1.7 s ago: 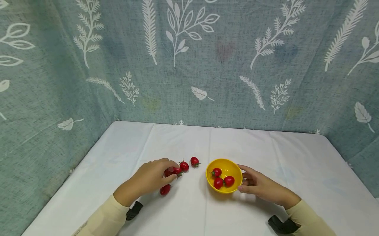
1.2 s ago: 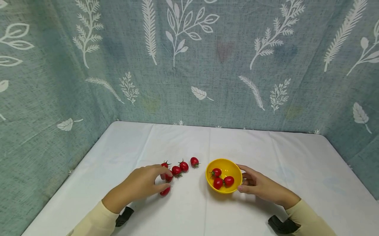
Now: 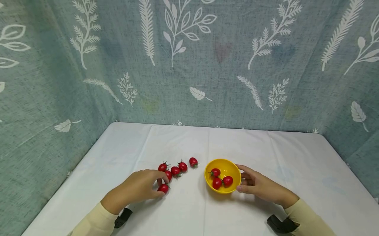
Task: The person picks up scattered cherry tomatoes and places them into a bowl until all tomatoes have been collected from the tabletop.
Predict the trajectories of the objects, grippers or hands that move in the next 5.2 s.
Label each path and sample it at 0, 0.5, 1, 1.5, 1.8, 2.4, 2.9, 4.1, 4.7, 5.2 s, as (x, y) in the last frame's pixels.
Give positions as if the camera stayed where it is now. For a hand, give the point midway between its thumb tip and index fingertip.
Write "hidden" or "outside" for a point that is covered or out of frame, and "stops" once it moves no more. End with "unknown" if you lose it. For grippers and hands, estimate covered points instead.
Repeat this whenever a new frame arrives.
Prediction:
red cherry tomato: (163, 189) (166, 185) (172, 182) (177, 179) (184, 177) (197, 172) (204, 171) (213, 172) (215, 175) (216, 174)
left hand: (159, 190) (162, 186) (167, 184) (172, 180) (178, 178) (192, 174) (199, 171) (208, 172) (210, 174) (210, 175)

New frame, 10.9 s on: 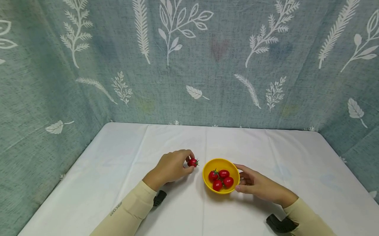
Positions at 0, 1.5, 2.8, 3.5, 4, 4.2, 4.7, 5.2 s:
red cherry tomato: (192, 163) (197, 160) (204, 164) (208, 168) (209, 171) (210, 172) (213, 173) (215, 173)
left hand: (187, 164) (191, 161) (199, 165) (202, 169) (203, 172) (204, 174) (207, 175) (209, 175)

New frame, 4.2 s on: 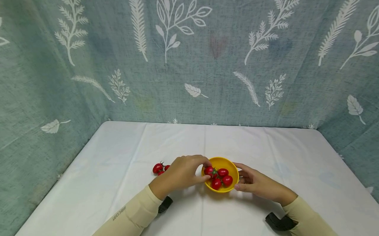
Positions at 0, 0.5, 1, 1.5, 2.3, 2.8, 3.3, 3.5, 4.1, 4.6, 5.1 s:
red cherry tomato: (209, 171) (212, 172) (214, 172) (218, 172) (222, 175) stops
left hand: (203, 173) (206, 174) (208, 174) (212, 174) (215, 175) (205, 172) (188, 167) (182, 165) (175, 166) (173, 168) (173, 169)

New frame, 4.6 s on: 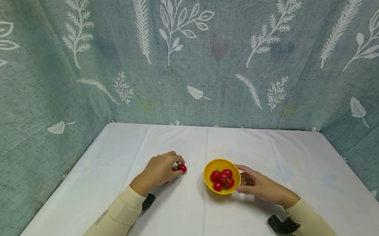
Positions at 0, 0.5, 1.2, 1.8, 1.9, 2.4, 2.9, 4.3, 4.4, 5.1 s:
red cherry tomato: (182, 168) (183, 170) (183, 169) (183, 170) (184, 170) (185, 167) (187, 166) (210, 169) (211, 170) (215, 173)
left hand: (176, 169) (175, 170) (175, 170) (176, 171) (176, 171) (178, 169) (179, 167) (202, 170) (203, 170) (208, 175)

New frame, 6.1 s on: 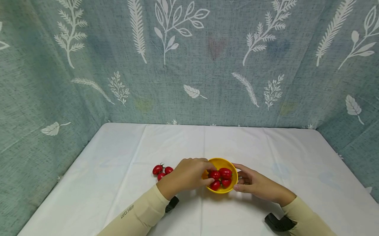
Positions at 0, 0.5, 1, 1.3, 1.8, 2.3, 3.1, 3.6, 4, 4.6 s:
left hand: (208, 177) (206, 175) (198, 173) (190, 172) (176, 173) (168, 172) (165, 174) stops

